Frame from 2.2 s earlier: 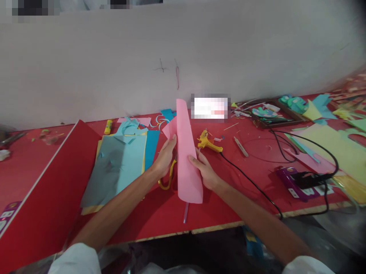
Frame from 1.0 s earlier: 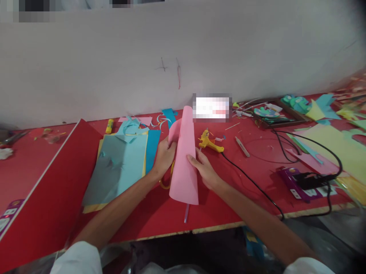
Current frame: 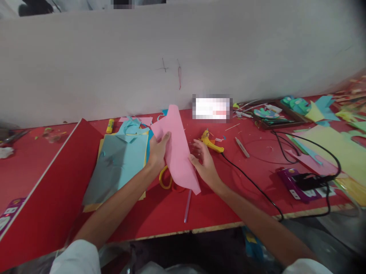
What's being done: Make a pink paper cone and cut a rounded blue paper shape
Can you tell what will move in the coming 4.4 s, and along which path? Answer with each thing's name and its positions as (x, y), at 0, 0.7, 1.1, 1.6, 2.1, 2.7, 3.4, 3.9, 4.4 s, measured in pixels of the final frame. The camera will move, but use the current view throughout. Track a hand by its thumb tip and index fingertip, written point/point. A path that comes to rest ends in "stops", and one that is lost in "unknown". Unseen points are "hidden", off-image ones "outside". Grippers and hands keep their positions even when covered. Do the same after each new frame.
pink paper sheet: (177, 150) (177, 141) (189, 131) (178, 135) (184, 152) (182, 156) (182, 158) (181, 162) (182, 158)
right hand: (189, 154)/(192, 140) (198, 159)/(191, 146) (207, 145)/(210, 141) (212, 140)/(203, 134) (201, 139)/(196, 138) (202, 131)/(203, 127) (198, 137)/(190, 132) (190, 142)/(181, 138) (199, 133)/(197, 134)

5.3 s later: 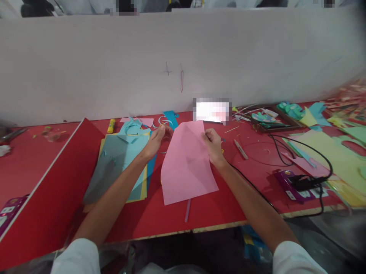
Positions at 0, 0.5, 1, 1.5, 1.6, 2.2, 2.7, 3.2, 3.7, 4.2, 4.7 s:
pink paper sheet: (188, 161) (185, 172) (193, 179) (192, 180) (192, 180) (193, 179) (193, 178) (184, 167) (182, 170) (178, 167) (182, 144)
left hand: (166, 125)/(171, 135) (167, 138)/(168, 143) (165, 152)/(165, 151) (165, 155)/(166, 156) (166, 153)/(165, 154) (179, 139)/(173, 142) (177, 136)/(169, 142) (167, 129)/(160, 133) (167, 128)/(158, 132) (162, 123)/(155, 124) (143, 116)/(139, 116)
right hand: (201, 133)/(205, 137) (195, 137)/(200, 141) (193, 142)/(199, 145) (192, 142)/(199, 145) (193, 141)/(199, 144) (193, 144)/(187, 144) (189, 151)/(181, 149) (186, 150)/(182, 146) (190, 149)/(182, 153) (182, 158)/(179, 142) (199, 154)/(195, 138)

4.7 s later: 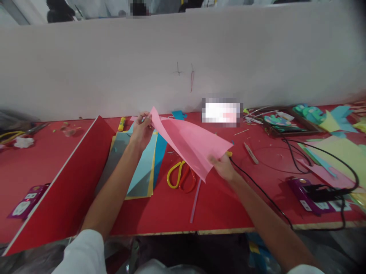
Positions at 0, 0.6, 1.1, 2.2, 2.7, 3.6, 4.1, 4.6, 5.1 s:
pink paper sheet: (190, 144) (185, 149) (187, 151) (174, 162) (180, 170) (185, 170) (188, 169) (190, 163) (186, 161)
left hand: (153, 115)/(149, 115) (154, 119)/(150, 118) (149, 123)/(147, 124) (158, 125)/(155, 120) (174, 128)/(169, 120) (168, 126)/(169, 120) (168, 127)/(169, 120) (164, 123)/(163, 118) (162, 122)/(160, 118)
right hand: (208, 155)/(204, 139) (208, 153)/(199, 146) (212, 145)/(204, 141) (205, 177)/(189, 168) (175, 142)/(182, 150) (185, 144)/(191, 151) (188, 143)/(193, 150) (192, 138)/(192, 139) (178, 156)/(178, 137)

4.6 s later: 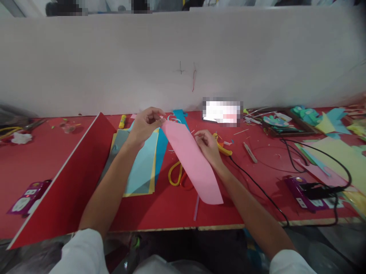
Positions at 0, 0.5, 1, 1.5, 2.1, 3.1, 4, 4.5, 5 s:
pink paper sheet: (192, 161) (188, 158) (184, 162) (192, 161) (191, 166) (192, 161) (185, 159) (184, 158) (187, 154)
left hand: (168, 120)/(166, 116) (166, 119)/(163, 115) (168, 117)/(164, 114) (158, 108)/(166, 116) (170, 114)/(180, 128) (183, 124)/(192, 130) (184, 124)/(183, 125) (183, 125)/(180, 127) (183, 122)/(182, 124)
right hand: (194, 136)/(194, 137) (181, 153)/(181, 134) (175, 158)/(174, 140) (187, 154)/(181, 150) (183, 155)/(179, 152) (184, 153)/(183, 143) (184, 153)/(179, 139) (180, 154)/(178, 140) (182, 150)/(182, 139)

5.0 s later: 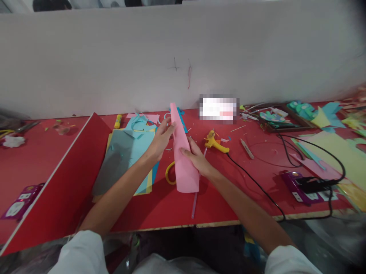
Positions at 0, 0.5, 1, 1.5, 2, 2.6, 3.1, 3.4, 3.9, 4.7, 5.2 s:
pink paper sheet: (183, 152) (183, 153) (176, 146) (162, 135) (169, 139) (173, 141) (173, 141) (173, 141) (173, 141) (170, 139) (176, 155)
left hand: (178, 120)/(177, 123) (182, 124)/(181, 123) (167, 116)/(164, 115) (139, 103)/(139, 114) (151, 106)/(150, 117) (157, 110)/(153, 118) (158, 112)/(153, 119) (158, 112)/(153, 119) (157, 109)/(154, 119) (154, 107)/(150, 117) (176, 118)/(169, 122)
right hand: (178, 149)/(178, 137) (179, 152)/(176, 139) (195, 138)/(184, 139) (191, 149)/(190, 145) (184, 160)/(185, 145) (183, 162)/(183, 146) (184, 160)/(184, 145) (184, 160)/(184, 146) (183, 159)/(184, 145) (192, 151)/(190, 150) (198, 144)/(184, 147)

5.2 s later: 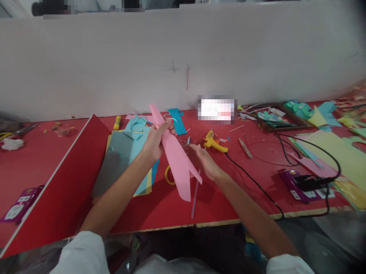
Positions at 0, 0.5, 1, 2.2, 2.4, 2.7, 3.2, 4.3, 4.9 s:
pink paper sheet: (175, 155) (185, 154) (184, 155) (181, 151) (181, 151) (181, 150) (181, 151) (162, 129) (168, 136)
left hand: (174, 119)/(168, 123) (178, 119)/(181, 125) (184, 126)/(180, 123) (186, 130)/(180, 121) (185, 129)/(179, 123) (186, 127)/(179, 121) (184, 126)/(181, 121) (171, 120)/(160, 117) (140, 110)/(139, 114)
right hand: (197, 145)/(184, 148) (186, 154)/(180, 147) (187, 156)/(181, 145) (180, 159)/(181, 144) (180, 159)/(181, 143) (179, 159)/(181, 143) (181, 159)/(181, 142) (188, 152)/(187, 142) (198, 143)/(194, 137)

